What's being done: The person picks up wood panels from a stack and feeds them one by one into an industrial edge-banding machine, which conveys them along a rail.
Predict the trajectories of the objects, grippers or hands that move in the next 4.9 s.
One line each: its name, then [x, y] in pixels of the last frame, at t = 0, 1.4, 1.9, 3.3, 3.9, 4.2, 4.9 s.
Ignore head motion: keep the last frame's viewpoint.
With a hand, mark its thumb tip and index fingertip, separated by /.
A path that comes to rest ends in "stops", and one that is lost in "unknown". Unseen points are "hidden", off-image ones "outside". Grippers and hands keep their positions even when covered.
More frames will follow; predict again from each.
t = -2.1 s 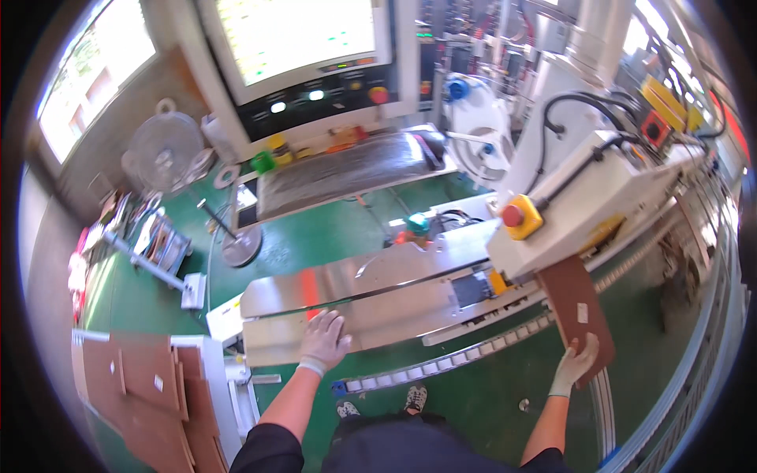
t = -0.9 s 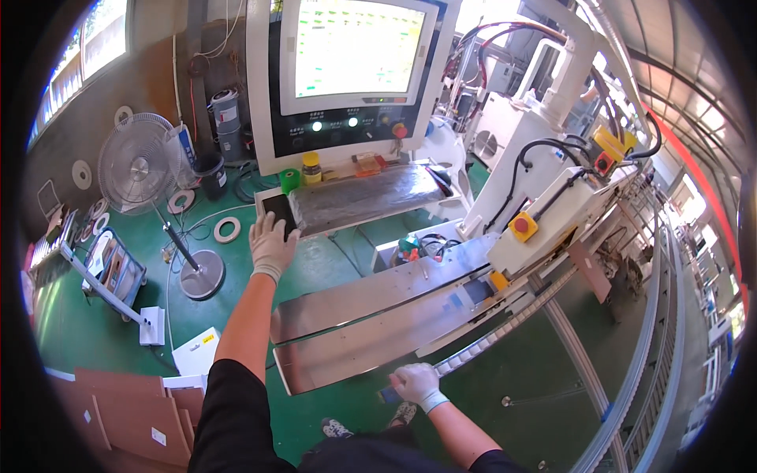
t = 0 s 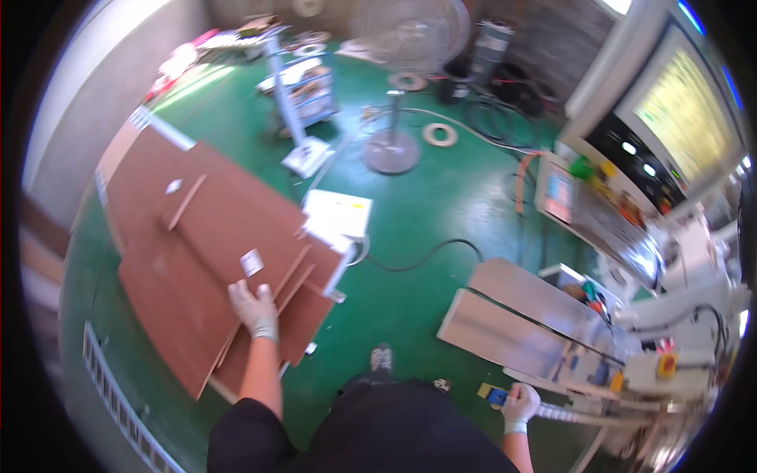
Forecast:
small square brown wood panel: [177, 196] [162, 207] [177, 280] [556, 384] [603, 400] [622, 388] [632, 387]
long brown wood panel: [231, 233] [218, 255] [251, 321] [543, 352] stops
left hand: [261, 288]/[242, 283] [243, 307]/[243, 303] [319, 369]/[326, 371] [427, 357]/[427, 350] [494, 317]/[507, 298] [493, 315]/[505, 297] [486, 313]/[498, 292]
right hand: [514, 387]/[513, 392] [466, 368]/[467, 365] [363, 352]/[348, 350] [513, 382]/[510, 372] [540, 417]/[528, 424] [546, 407]/[532, 411] [588, 415]/[581, 421]

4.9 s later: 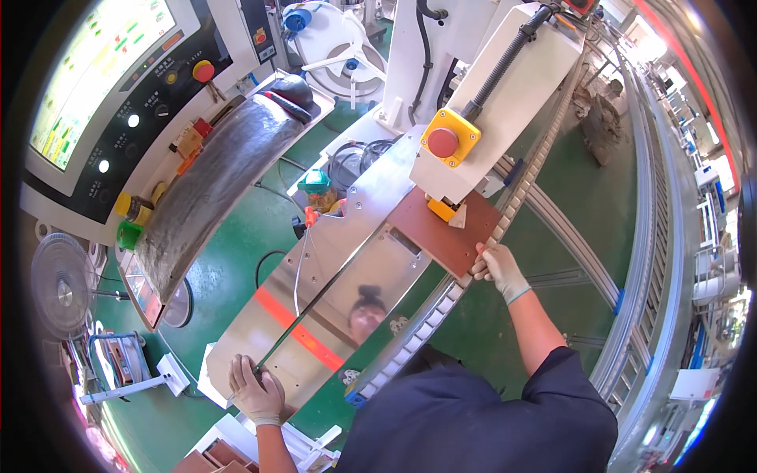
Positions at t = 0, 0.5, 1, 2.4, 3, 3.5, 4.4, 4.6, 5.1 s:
small square brown wood panel: [447, 228] [496, 193] [517, 198] hidden hidden hidden hidden hidden hidden
long brown wood panel: outside outside outside outside [393, 410] [444, 357] [494, 286] [517, 267] [550, 230]
left hand: [263, 378]/[244, 360] [266, 370]/[248, 355] outside outside [358, 418]/[367, 402] [365, 385]/[374, 386] [425, 291]/[430, 298] [446, 265]/[451, 276] [439, 292]/[433, 280]
right hand: [479, 245]/[480, 259] [487, 228]/[483, 223] [339, 376]/[334, 371] [328, 404]/[321, 394] [547, 389]/[535, 385] [548, 422]/[538, 417] [577, 360]/[564, 356] [587, 344]/[578, 339] [573, 278]/[571, 272]

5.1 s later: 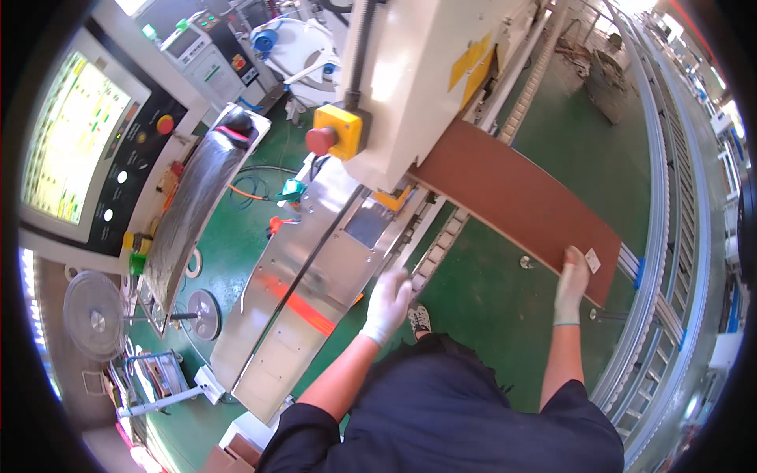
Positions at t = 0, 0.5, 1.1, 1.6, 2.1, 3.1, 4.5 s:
long brown wood panel: [520, 205] [444, 376] stops
long brown wood panel: outside outside outside outside [255, 467] [391, 388] [482, 262]
left hand: [407, 284]/[402, 272] [314, 397]/[318, 391] outside [283, 472]/[279, 458] outside/[269, 471] [351, 406]/[351, 405] [404, 251]/[389, 230]
right hand: [570, 256]/[570, 249] [329, 359]/[307, 340] [320, 347]/[300, 329] [274, 441]/[268, 433] [307, 391]/[307, 386] [561, 425]/[557, 423] [607, 331]/[594, 327]

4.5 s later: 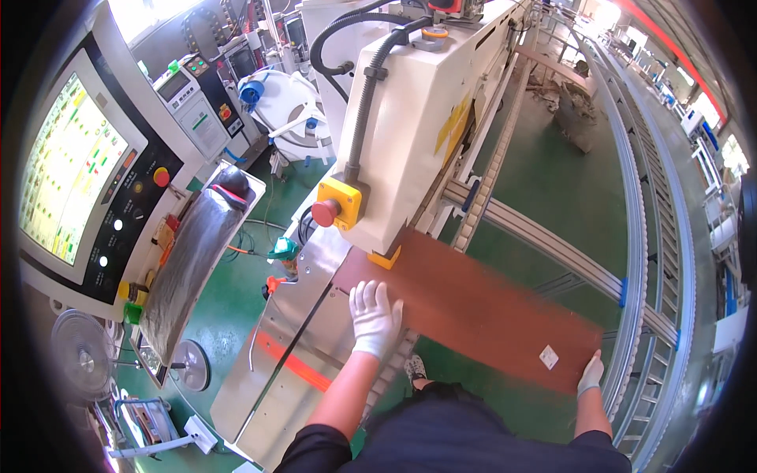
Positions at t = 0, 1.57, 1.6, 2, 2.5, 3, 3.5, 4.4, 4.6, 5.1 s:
long brown wood panel: [473, 307] [442, 332] [442, 332] hidden hidden hidden hidden hidden hidden hidden
left hand: [398, 303]/[383, 285] outside outside outside outside outside outside outside outside outside
right hand: [600, 350]/[587, 349] [337, 409]/[348, 400] [337, 408]/[348, 398] [338, 396]/[350, 385] [335, 391]/[341, 382] [407, 420]/[410, 424] outside outside outside outside

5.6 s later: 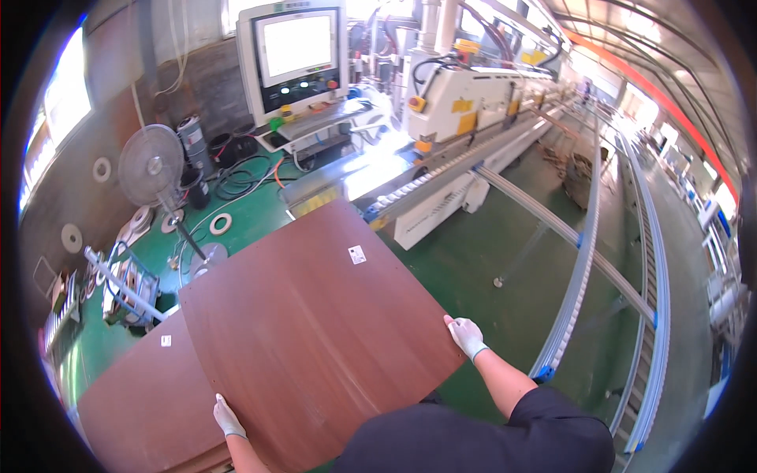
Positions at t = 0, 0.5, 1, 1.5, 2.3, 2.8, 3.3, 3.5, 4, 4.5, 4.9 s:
large square brown wood panel: [317, 331] [343, 296] [357, 257] [391, 241] [457, 192] [476, 180] [476, 169] [478, 176] [471, 169] stops
large long brown wood panel: [148, 396] [148, 396] [148, 396] [148, 396] [148, 396] [148, 396] [148, 396] [148, 396] [174, 404] [178, 411] [183, 414]
left hand: [215, 394]/[228, 398] [233, 408]/[246, 401] [250, 396]/[262, 394] [302, 369]/[316, 370] [379, 310]/[387, 311] [411, 296]/[412, 304] [328, 458]/[336, 462] [287, 458]/[297, 464] [269, 412]/[249, 433] [277, 444]/[246, 457] [251, 454]/[259, 451]
right hand: [449, 317]/[452, 328] [450, 317]/[457, 328] [460, 305]/[446, 304] [397, 362]/[387, 381] [453, 298]/[448, 298] [492, 257]/[482, 260] [500, 241]/[488, 244] [513, 234]/[503, 235] [412, 340]/[410, 346] [464, 339]/[465, 343] [465, 374]/[466, 380]

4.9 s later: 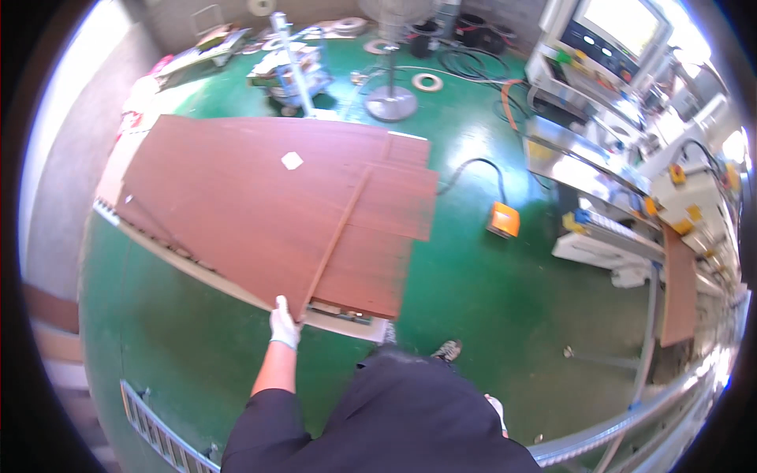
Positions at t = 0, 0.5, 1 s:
large long brown wood panel: [248, 207] [267, 227] [306, 262]
left hand: [277, 295]/[286, 296] [360, 346]/[370, 346] [232, 323]/[247, 318]
right hand: [484, 394]/[478, 398] [429, 307]/[428, 305] [465, 324]/[460, 323]

